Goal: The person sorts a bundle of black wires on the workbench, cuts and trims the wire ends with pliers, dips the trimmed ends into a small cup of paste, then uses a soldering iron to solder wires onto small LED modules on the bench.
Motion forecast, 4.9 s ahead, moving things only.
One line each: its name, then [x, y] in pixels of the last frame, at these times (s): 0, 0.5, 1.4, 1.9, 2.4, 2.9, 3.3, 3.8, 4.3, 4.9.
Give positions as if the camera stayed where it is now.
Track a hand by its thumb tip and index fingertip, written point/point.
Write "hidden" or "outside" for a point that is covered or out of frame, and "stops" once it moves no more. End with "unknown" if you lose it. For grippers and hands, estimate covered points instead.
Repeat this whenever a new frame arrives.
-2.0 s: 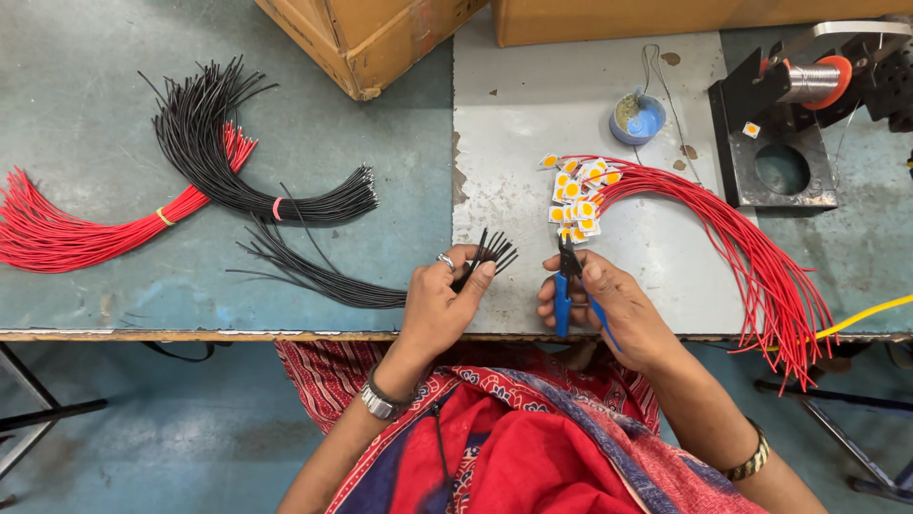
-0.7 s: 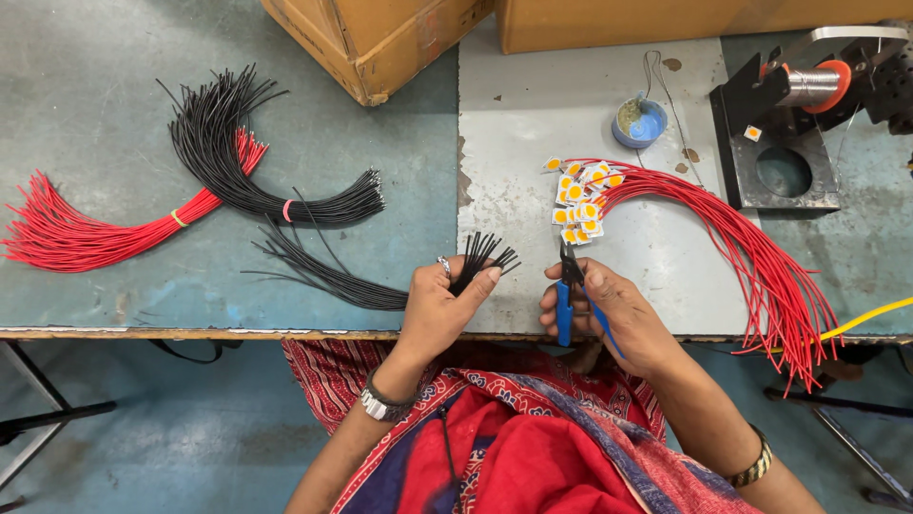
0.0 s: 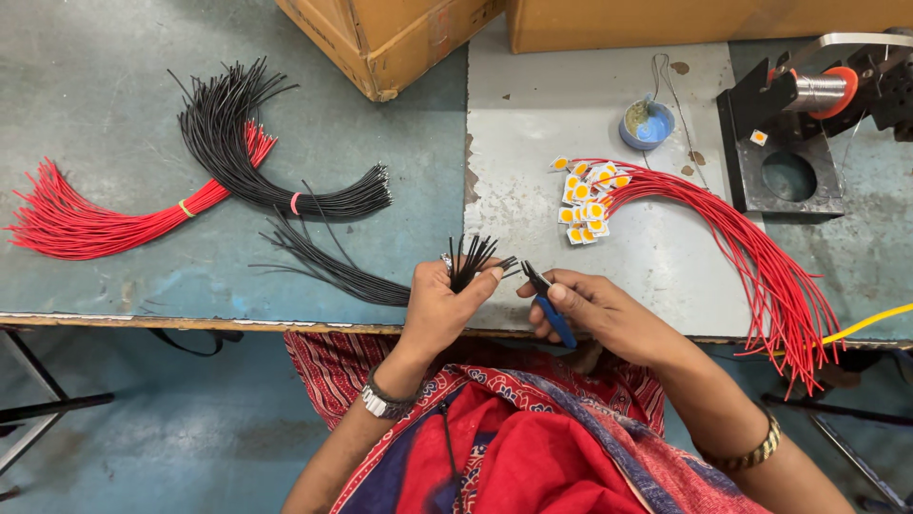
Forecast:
loose bundle of black wires: [382, 291] [385, 292] [402, 267] [394, 277] [387, 288] [387, 291] [387, 291] [395, 295] [400, 295] [403, 298]
blue-handled cutting pliers: [548, 303] [541, 296] [555, 237] [557, 271] [547, 288] [549, 290] [552, 291] [575, 288] [580, 291] [577, 300]
left hand: [495, 273]/[498, 268] [499, 273]/[507, 265] [518, 239]/[523, 233] [509, 252]/[520, 240] [502, 267]/[516, 256] [501, 269]/[516, 258] [502, 268]/[515, 260] [515, 268]/[525, 262] [525, 271]/[521, 254] [513, 266]/[510, 260]
right hand: [553, 289]/[525, 300] [545, 287]/[523, 296] [549, 231]/[533, 241] [574, 263]/[549, 273] [554, 283]/[529, 291] [553, 284]/[530, 291] [550, 283]/[532, 296] [581, 278]/[556, 290] [586, 280]/[561, 293] [580, 293]/[558, 303]

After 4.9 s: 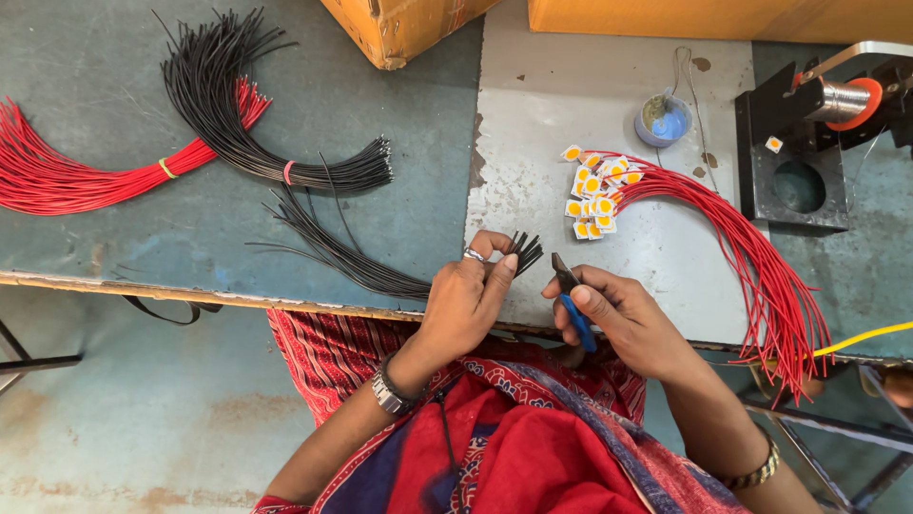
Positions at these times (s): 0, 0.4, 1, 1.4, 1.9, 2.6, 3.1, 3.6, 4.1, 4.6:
blue-handled cutting pliers: [571, 297] [568, 303] [583, 309] [586, 309] [585, 305] stops
left hand: [510, 258]/[506, 251] [522, 274]/[520, 269] [531, 293]/[525, 288] stops
right hand: [575, 290]/[551, 299] [573, 295]/[546, 300] [582, 306]/[559, 313] stops

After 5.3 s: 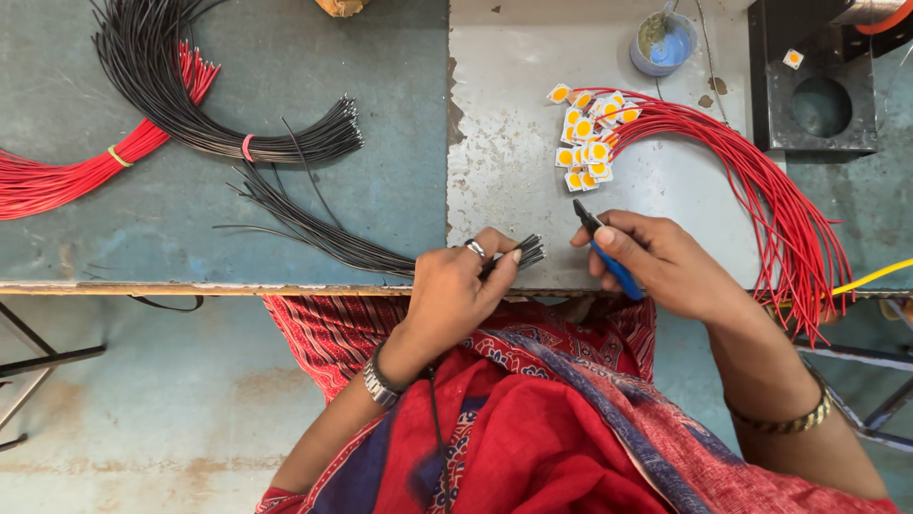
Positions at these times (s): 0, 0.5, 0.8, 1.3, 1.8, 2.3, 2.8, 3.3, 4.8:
loose bundle of black wires: [378, 258] [360, 258] [359, 257] [363, 256] [362, 255] [362, 255] [364, 253] [373, 251] [503, 271]
blue-handled cutting pliers: [605, 247] [564, 253] [550, 266] [550, 276] [561, 265] [558, 264] [558, 263] [447, 39] [476, 23]
left hand: [514, 254]/[508, 251] [480, 243]/[480, 236] [482, 244]/[489, 226] [491, 254]/[493, 232] [486, 264]/[491, 233] [478, 256]/[485, 249] [482, 258]/[485, 265] [500, 254]/[494, 251] [494, 317]/[513, 302]
right hand: [596, 234]/[576, 249] [564, 250]/[540, 252] [543, 263]/[524, 270] [540, 261]/[520, 270] [560, 258]/[534, 264] [558, 259]/[534, 267] [559, 259]/[533, 263] [433, 58]/[442, 25] [526, 235]/[502, 220]

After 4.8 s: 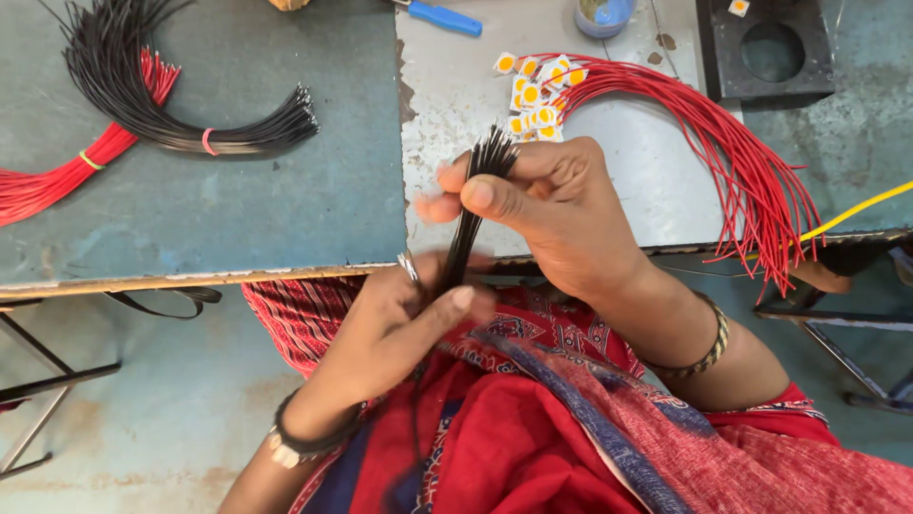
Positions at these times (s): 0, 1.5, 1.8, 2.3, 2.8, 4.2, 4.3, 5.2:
loose bundle of black wires: [462, 243] [566, 207] [556, 219] [554, 222] [550, 222] [547, 243] [547, 244] [540, 232]
left hand: [461, 292]/[482, 276] [552, 233]/[554, 267] [556, 230]/[553, 256] [552, 239]/[547, 265] [544, 240]/[554, 265] [544, 252]/[530, 284] [549, 253]/[531, 286] [541, 238]/[554, 262]
right hand: [473, 199]/[452, 189] [565, 213]/[563, 170] [564, 209]/[556, 183] [559, 215]/[553, 168] [553, 218]/[543, 178] [554, 231]/[545, 228] [558, 235]/[553, 233] [677, 117]/[634, 136]

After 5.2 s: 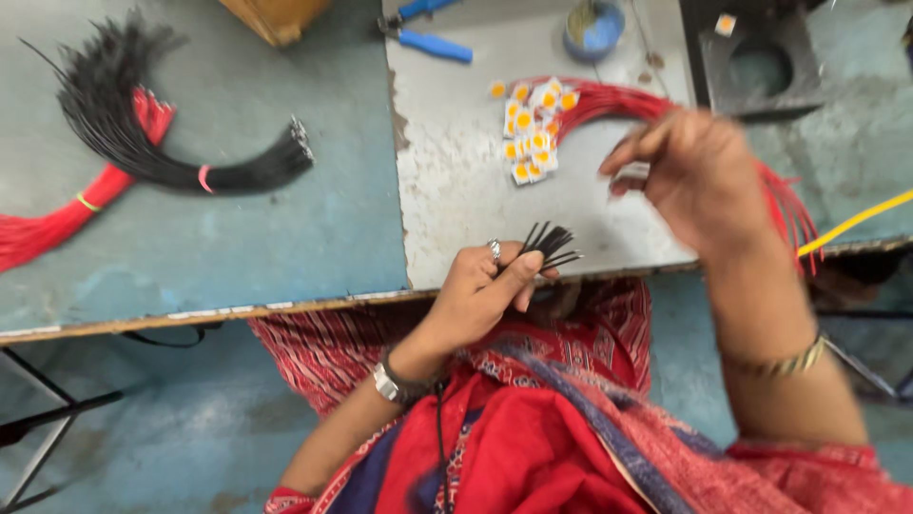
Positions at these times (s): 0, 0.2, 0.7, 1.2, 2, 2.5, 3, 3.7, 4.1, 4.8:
loose bundle of black wires: [536, 251] [531, 233] [522, 236] [528, 234] [530, 241] [473, 238] [476, 213] [440, 229] [478, 241] [455, 209]
small blue cup of paste: [593, 30] [593, 30] [593, 30] [593, 30] [593, 30] [593, 30] [593, 30] [546, 90] [515, 217] [495, 207]
left hand: [538, 258]/[552, 280] [531, 243]/[548, 257] [523, 250]/[535, 276] [529, 249]/[542, 273] [527, 253]/[544, 270] [467, 240]/[493, 260] [468, 212]/[492, 230] [440, 183]/[481, 181] [454, 202]/[495, 229] [459, 216]/[488, 216]
right hand: [668, 137]/[625, 156] [569, 239]/[544, 224] [538, 231]/[509, 235] [542, 231]/[548, 178] [554, 195]/[547, 156] [665, 218]/[685, 168] unknown

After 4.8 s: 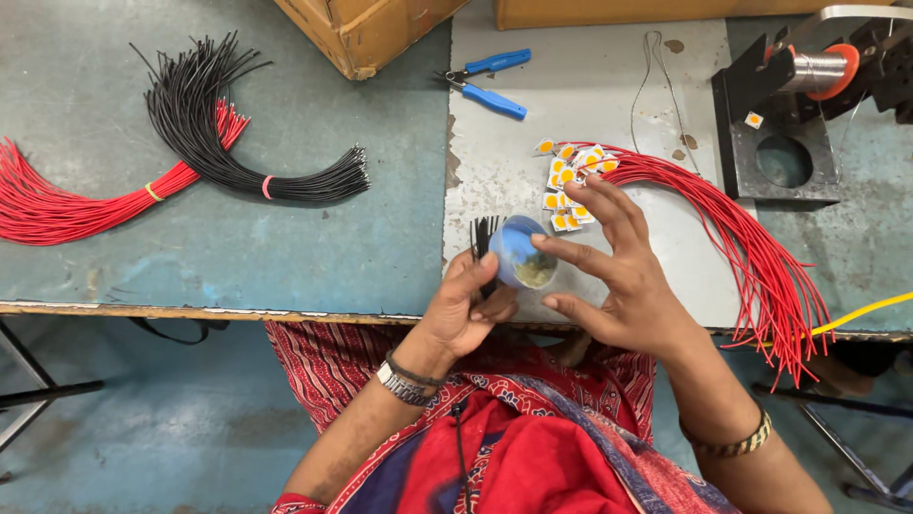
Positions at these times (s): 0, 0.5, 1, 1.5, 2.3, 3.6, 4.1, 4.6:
loose bundle of black wires: [482, 248] [470, 262] [466, 256] [461, 249] [473, 235] [471, 281] [503, 283] [518, 290]
small blue cup of paste: [522, 253] [521, 255] [510, 245] [504, 237] [502, 259] [492, 250] [528, 252] [532, 252]
left hand: [486, 256]/[511, 259] [504, 284]/[515, 219] [495, 267]/[505, 214] [483, 256]/[498, 227] [470, 242]/[508, 238] [461, 233]/[505, 227] [489, 231]/[542, 252] [497, 228]/[544, 267]
right hand: [549, 301]/[539, 242] [566, 276]/[528, 240] [535, 310]/[515, 256] [546, 329]/[523, 261] [534, 341]/[522, 230] [571, 371]/[515, 297] [699, 257]/[579, 217] [665, 310]/[563, 226]

